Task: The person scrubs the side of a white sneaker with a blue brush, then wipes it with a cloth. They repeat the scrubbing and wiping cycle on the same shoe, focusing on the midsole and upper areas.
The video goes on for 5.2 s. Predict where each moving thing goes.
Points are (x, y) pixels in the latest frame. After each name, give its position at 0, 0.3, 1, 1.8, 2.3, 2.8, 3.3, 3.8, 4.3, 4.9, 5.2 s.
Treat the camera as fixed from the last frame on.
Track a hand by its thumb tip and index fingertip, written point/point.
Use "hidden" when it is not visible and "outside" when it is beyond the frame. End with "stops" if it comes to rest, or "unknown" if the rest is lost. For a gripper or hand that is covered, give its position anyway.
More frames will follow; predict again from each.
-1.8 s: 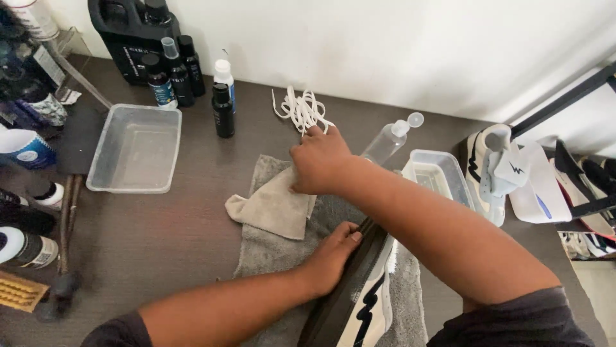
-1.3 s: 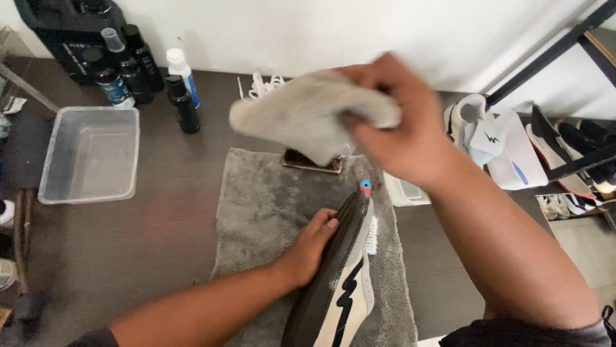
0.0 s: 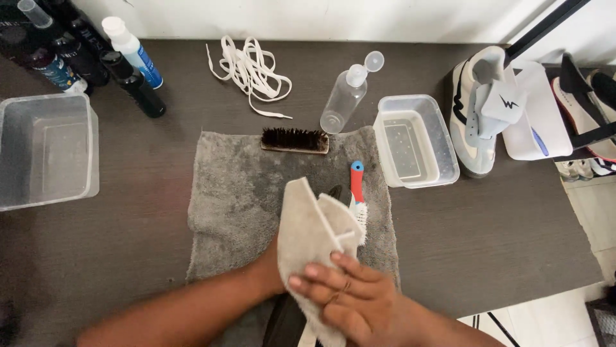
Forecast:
white sneaker with black zigzag stripe: (296, 313) (327, 249) (324, 291) (326, 261) (306, 306) (334, 227) (324, 274) (309, 298) (323, 215) (317, 255) (315, 260)
beige wiping cloth: (316, 241) (294, 290) (365, 176) (331, 306) (331, 240) (307, 293) outside (313, 244) (309, 286) outside outside
left hand: (317, 226)/(355, 280) (318, 224)/(323, 219) (322, 223)/(331, 223) (320, 225)/(328, 219) (311, 219)/(327, 213) (318, 220)/(317, 208) (319, 220)/(326, 219) (297, 203)/(311, 197) (303, 200)/(309, 196) (304, 208)/(306, 191) (315, 233)/(322, 195)
right hand: (326, 314)/(318, 308) outside/(297, 345) (388, 237)/(375, 208) (414, 332)/(371, 305) (343, 295)/(314, 269) outside outside/(357, 337) (299, 278)/(290, 222) outside/(259, 339) outside outside

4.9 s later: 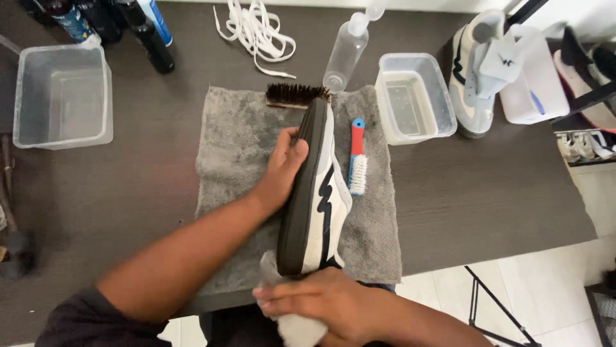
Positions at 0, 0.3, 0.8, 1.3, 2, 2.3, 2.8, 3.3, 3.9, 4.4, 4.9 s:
white sneaker with black zigzag stripe: (317, 193) (315, 194) (326, 246) (316, 224) (312, 188) (278, 148) (300, 140) (292, 154) (271, 114) (258, 113) (292, 150)
beige wiping cloth: (294, 313) (428, 230) (401, 188) (392, 147) (378, 110) (347, 135) (350, 142) (357, 103) (320, 186) (387, 199) (396, 125)
left hand: (304, 142)/(307, 136) (315, 162)/(322, 136) (333, 233)/(363, 147) (301, 214)/(362, 146) (274, 141)/(321, 142) (262, 94)/(337, 90) (250, 104)/(297, 81) (294, 124)/(318, 105) (263, 86)/(291, 98) (233, 83)/(275, 95) (274, 116)/(298, 124)
right hand: (306, 337)/(268, 307) (494, 270)/(490, 233) (411, 191)/(366, 171) (423, 144)/(390, 122) (397, 117)/(390, 57) (359, 160)/(345, 136) (358, 157)/(359, 140) (353, 121)/(341, 78) (329, 253)/(302, 225) (426, 229)/(443, 192) (424, 109)/(420, 96)

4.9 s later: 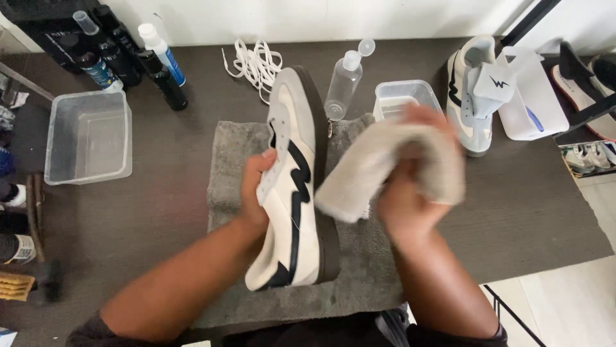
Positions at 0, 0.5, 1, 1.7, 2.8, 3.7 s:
white sneaker with black zigzag stripe: (294, 181) (267, 159) (275, 154) (291, 157) (281, 164) (169, 172)
beige wiping cloth: (385, 159) (316, 220) (335, 198) (370, 219) (372, 182) (234, 155)
left hand: (276, 151)/(298, 157) (246, 135)/(254, 149) (246, 125)/(276, 126) (239, 133)/(291, 113) (235, 121)/(289, 118) (91, 157)/(188, 142)
right hand: (409, 144)/(405, 133) (309, 265)/(292, 254) (301, 265)/(333, 215) (323, 251)/(370, 187) (375, 182)/(376, 164) (255, 209)/(229, 175)

